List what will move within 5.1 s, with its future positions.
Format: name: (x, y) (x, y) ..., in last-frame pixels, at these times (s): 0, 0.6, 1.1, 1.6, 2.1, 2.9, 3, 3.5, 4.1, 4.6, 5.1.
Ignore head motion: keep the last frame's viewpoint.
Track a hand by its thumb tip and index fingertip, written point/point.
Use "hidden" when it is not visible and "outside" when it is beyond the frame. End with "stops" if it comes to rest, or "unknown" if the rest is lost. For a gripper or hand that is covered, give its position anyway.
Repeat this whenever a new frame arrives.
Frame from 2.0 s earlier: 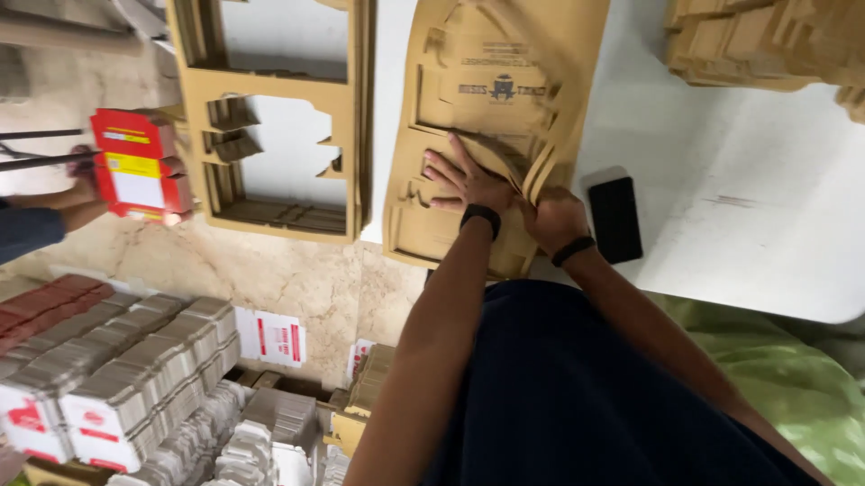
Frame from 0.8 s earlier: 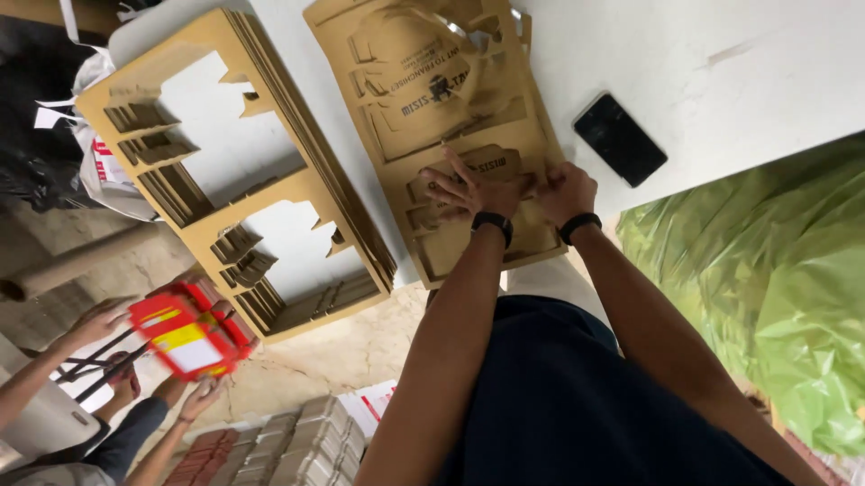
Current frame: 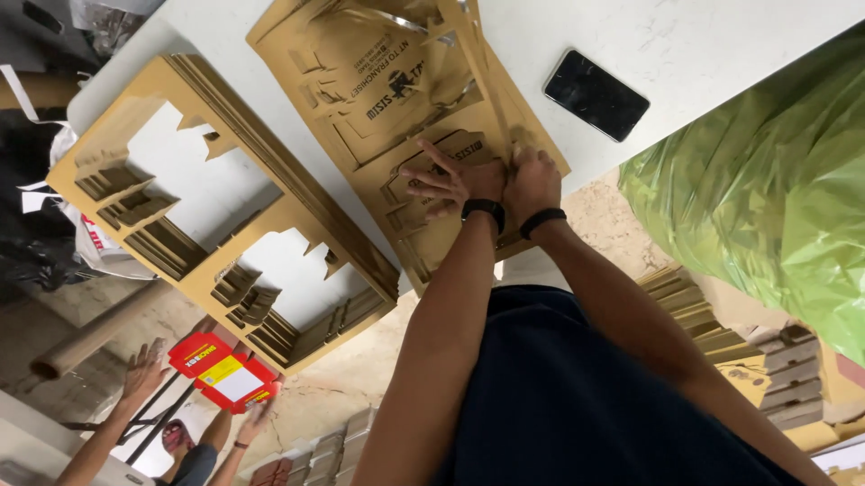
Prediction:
brown cardboard offcut frames: (422, 130) (432, 124) (426, 128) (426, 131) (432, 132) (430, 122) (430, 122) (427, 112) (431, 122) (432, 132) (449, 108)
left hand: (471, 143)/(418, 144) (504, 185)/(459, 127) (502, 147)/(436, 141) (509, 150)/(437, 136) (489, 138)/(425, 145) (486, 150)/(418, 142) (485, 149)/(417, 142) (485, 141)/(419, 141) (405, 164)/(368, 146) (395, 185)/(358, 161) (394, 152)/(347, 117)
right hand: (518, 170)/(525, 168) (541, 186)/(554, 177) (526, 163)/(535, 166) (530, 138)/(535, 158) (497, 138)/(521, 126) (513, 115)/(513, 140) (510, 112)/(511, 136) (511, 102)/(514, 123) (513, 113)/(509, 127) (522, 90)/(519, 116) (575, 39)/(552, 75)

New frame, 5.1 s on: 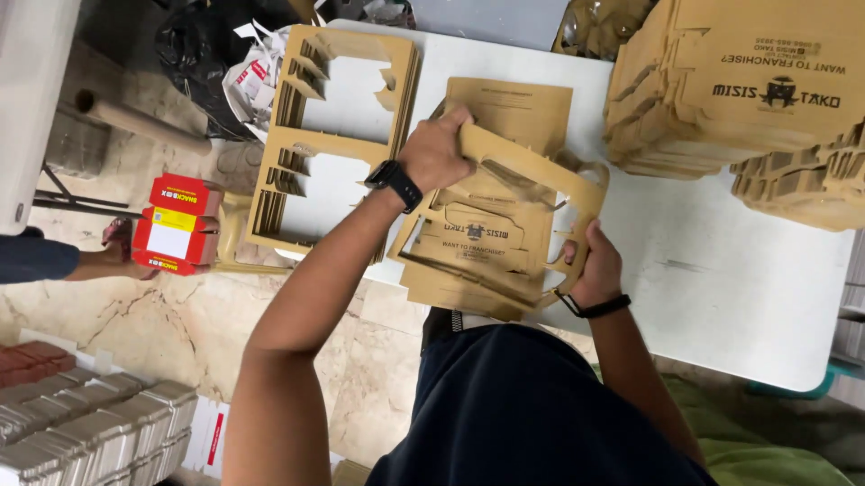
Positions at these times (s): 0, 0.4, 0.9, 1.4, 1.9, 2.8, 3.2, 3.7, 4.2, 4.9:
brown cardboard offcut frames: (514, 182) (516, 185) (489, 200) (460, 311) (398, 372) (273, 371) (248, 259) (269, 173) (311, 106) (369, 165)
left hand: (473, 166)/(471, 130) (476, 179)/(495, 126) (408, 243)/(449, 250) (345, 395)/(382, 414) outside (120, 480)/(109, 463) (120, 314)/(97, 276) (133, 198)/(105, 153) (174, 99)/(170, 54) (301, 163)/(304, 139)
right hand: (597, 218)/(572, 227) (597, 241)/(572, 237) (629, 208)/(635, 192) (501, 254)/(517, 251) (432, 330)/(441, 308) (296, 391)/(327, 329) (279, 279)/(292, 235) (296, 183)/(300, 139) (324, 129)/(331, 76) (384, 177)/(399, 155)

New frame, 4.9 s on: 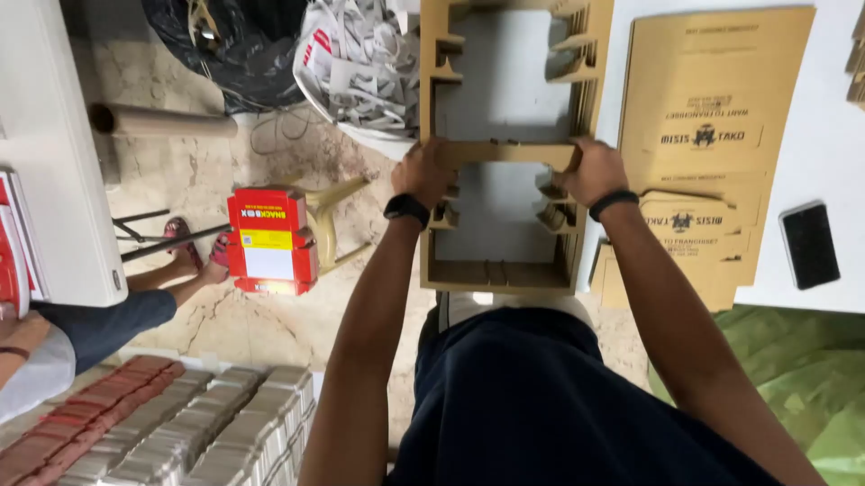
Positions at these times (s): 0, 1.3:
brown cardboard offcut frames: (507, 153) (492, 130)
left hand: (450, 178)/(445, 147) (373, 312)/(361, 301)
right hand: (555, 177)/(568, 144) (667, 278)/(660, 287)

